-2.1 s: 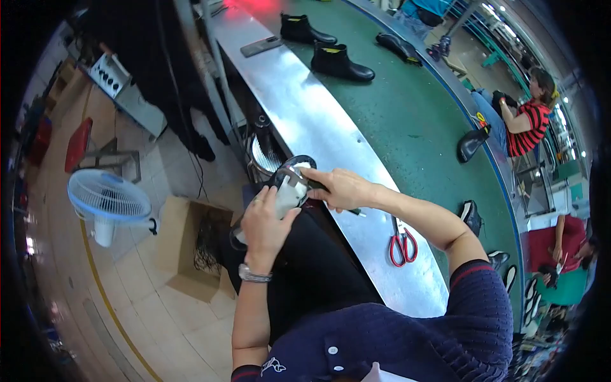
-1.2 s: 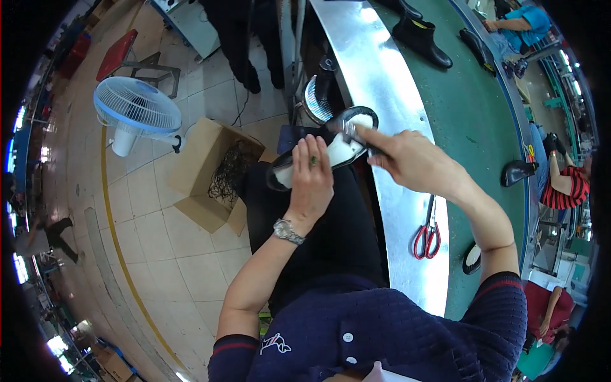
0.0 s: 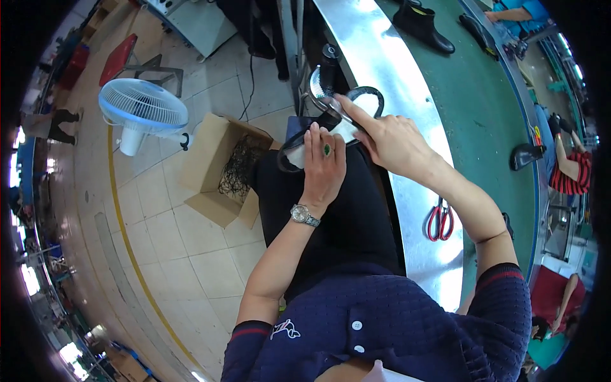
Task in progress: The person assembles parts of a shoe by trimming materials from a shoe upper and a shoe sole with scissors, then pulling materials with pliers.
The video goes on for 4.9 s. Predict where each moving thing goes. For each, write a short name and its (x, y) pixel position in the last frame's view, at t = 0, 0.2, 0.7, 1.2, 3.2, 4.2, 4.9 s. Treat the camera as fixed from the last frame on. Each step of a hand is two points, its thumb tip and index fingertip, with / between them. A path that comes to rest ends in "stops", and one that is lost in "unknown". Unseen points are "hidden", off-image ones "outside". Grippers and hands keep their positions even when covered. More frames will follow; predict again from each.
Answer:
black ankle boot with white insole: (332, 131) (340, 130) (338, 128) (333, 136) (304, 202) (305, 196) (313, 189)
green-handled lasting pliers: (344, 117) (344, 125) (329, 120) (324, 124) (289, 160) (320, 210) (285, 224)
left hand: (333, 148)/(332, 134) (341, 146)/(335, 126) (315, 165)/(310, 141) (313, 168)/(278, 118) (292, 186)/(288, 162) (274, 205)/(308, 190) (310, 221)/(307, 195)
right hand: (361, 135)/(344, 94) (359, 139)/(345, 103) (341, 156)/(331, 110) (332, 153)/(319, 111) (308, 171)/(274, 150) (340, 217)/(306, 201) (310, 228)/(266, 213)

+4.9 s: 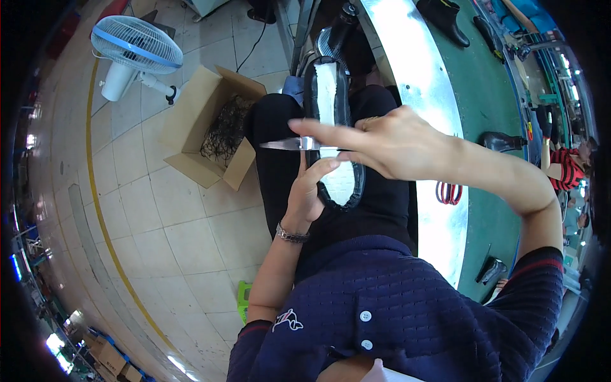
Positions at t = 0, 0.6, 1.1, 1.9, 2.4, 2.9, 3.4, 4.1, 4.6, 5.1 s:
black ankle boot with white insole: (332, 129) (336, 134) (339, 133) (325, 129) (327, 133) (340, 148) (345, 171) (384, 153) (377, 155) (369, 165)
green-handled lasting pliers: (320, 145) (333, 164) (357, 181) (336, 215) (350, 165) (452, 144) (411, 194) (403, 200) (408, 181) (424, 152)
left hand: (330, 163)/(321, 138) (322, 184)/(321, 148) (289, 164)/(325, 156) (332, 205)/(304, 162) (314, 201)/(299, 161) (301, 139)/(304, 126) (301, 158)/(301, 137) (363, 144)/(354, 139) (338, 141)/(334, 131) (318, 127)/(324, 125)
right hand: (348, 155)/(301, 126) (355, 171)/(312, 142) (367, 198)/(345, 168) (361, 210)/(318, 191) (326, 174)/(297, 146) (425, 139)/(399, 138) (376, 185)/(365, 186) (384, 190)/(398, 219) (372, 195)/(392, 213) (402, 161)/(404, 153)

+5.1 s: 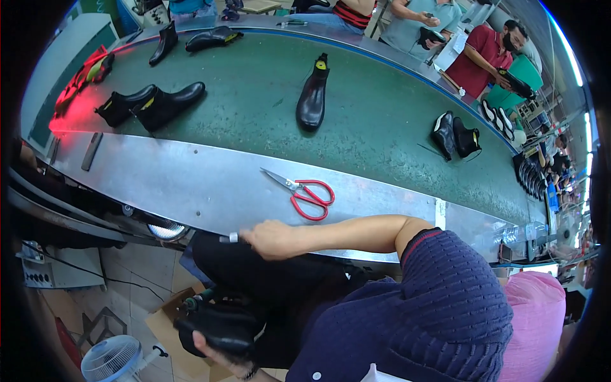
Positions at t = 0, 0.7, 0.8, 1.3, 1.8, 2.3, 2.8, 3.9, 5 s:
black ankle boot with white insole: (220, 329) (159, 321) (152, 299) (162, 290) (173, 283) (255, 111) (272, 99) stops
black ankle boot with white insole: (168, 105) (168, 105) (168, 105) (168, 105) (168, 105) (168, 105) (168, 105) (168, 105) (180, 107)
green-handled lasting pliers: (243, 239) (259, 207) stops
left hand: (190, 337)/(199, 310) (117, 313)/(123, 275) (118, 311)/(126, 272) (169, 295)/(151, 273) (187, 287)/(159, 276) (242, 325)/(237, 316) (242, 307)/(241, 301) (236, 293)/(234, 289) (244, 287)/(241, 283)
right hand: (254, 248)/(249, 240) (236, 312)/(187, 268) (224, 300)/(190, 254) (240, 292)/(209, 240) (251, 289)/(217, 243) (260, 130)/(281, 112) (258, 132)/(268, 109) (191, 260)/(186, 260) (151, 130)/(159, 116)

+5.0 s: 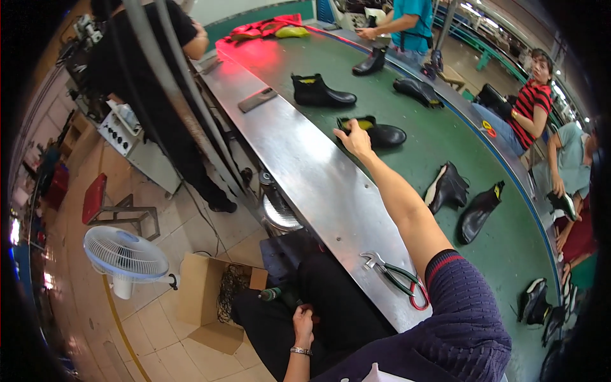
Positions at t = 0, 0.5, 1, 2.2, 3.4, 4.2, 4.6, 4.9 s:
black ankle boot with white insole: (374, 134) (385, 165) (368, 211) (370, 206) (323, 238) (280, 323) (285, 317) (288, 317)
green-handled lasting pliers: (391, 273) (391, 273) (391, 273) (391, 273) (391, 273) (358, 295) (283, 307) (284, 293)
left hand: (311, 309)/(312, 303) (317, 309)/(314, 304) (352, 268)/(335, 238) (372, 255)/(362, 205) (315, 233)/(318, 220) (266, 317)/(275, 307) (255, 293)/(245, 275) (252, 283)/(254, 270)
right hand: (338, 132)/(350, 124) (406, 134)/(401, 141) (398, 165)/(391, 175) (390, 252)/(394, 208) (373, 208)/(366, 188) (350, 295)/(341, 272) (288, 310)/(278, 286) (280, 298)/(278, 275)

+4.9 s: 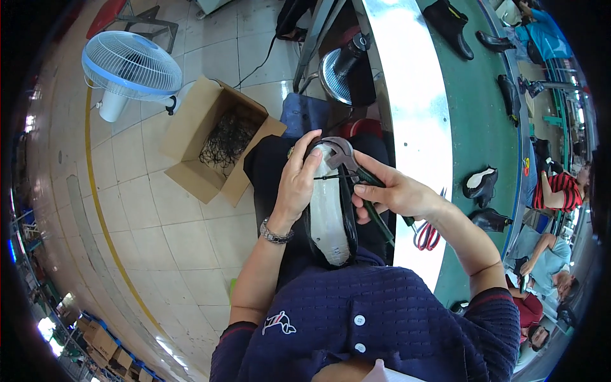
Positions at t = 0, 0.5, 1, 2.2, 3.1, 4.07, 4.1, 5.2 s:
black ankle boot with white insole: (330, 203) (331, 206) (332, 202) (328, 203) (326, 204) (322, 201) (322, 201) (365, 133)
green-handled lasting pliers: (361, 183) (361, 180) (359, 136) (416, 155) (417, 155) (417, 155) (417, 155) (428, 160)
red-handled scissors: (431, 227) (431, 227) (431, 227) (431, 227) (364, 240) (433, 213) (434, 216) (435, 220)
left hand: (318, 151)/(319, 135) (319, 157)/(320, 135) (318, 149)/(317, 133) (328, 177)/(327, 166) (310, 173)/(310, 171) (306, 222)/(295, 227) (307, 222)/(298, 227) (376, 104)/(363, 102)
right hand: (356, 186)/(349, 155) (364, 196)/(356, 155) (356, 169)/(355, 117) (415, 176)/(430, 161) (377, 236)/(343, 251) (421, 216)/(432, 211) (423, 218)/(434, 213) (427, 167)/(428, 143)

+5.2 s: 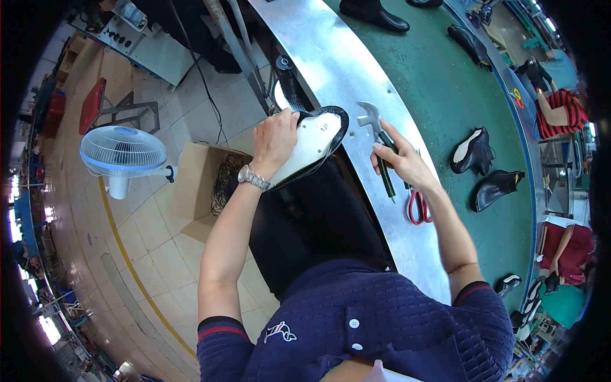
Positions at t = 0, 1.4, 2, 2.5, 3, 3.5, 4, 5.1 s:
black ankle boot with white insole: (305, 145) (295, 154) (298, 151) (291, 157) (297, 154) stops
green-handled lasting pliers: (380, 143) (346, 100) (357, 103) (328, 118) (333, 138) (331, 172) (311, 143) (282, 160)
left hand: (297, 116)/(289, 120) (316, 163)/(305, 135) (314, 162)/(304, 136) (313, 162)/(301, 136) (309, 159)/(294, 135) (296, 176)/(277, 139) (293, 174)/(285, 150) (279, 193)/(260, 162)
right hand: (373, 150)/(373, 126) (341, 128)/(332, 101) (340, 128)/(337, 104) (331, 142)/(320, 109) (340, 153)/(331, 122) (324, 183)/(316, 158) (323, 155)/(304, 121) (293, 180)/(282, 142)

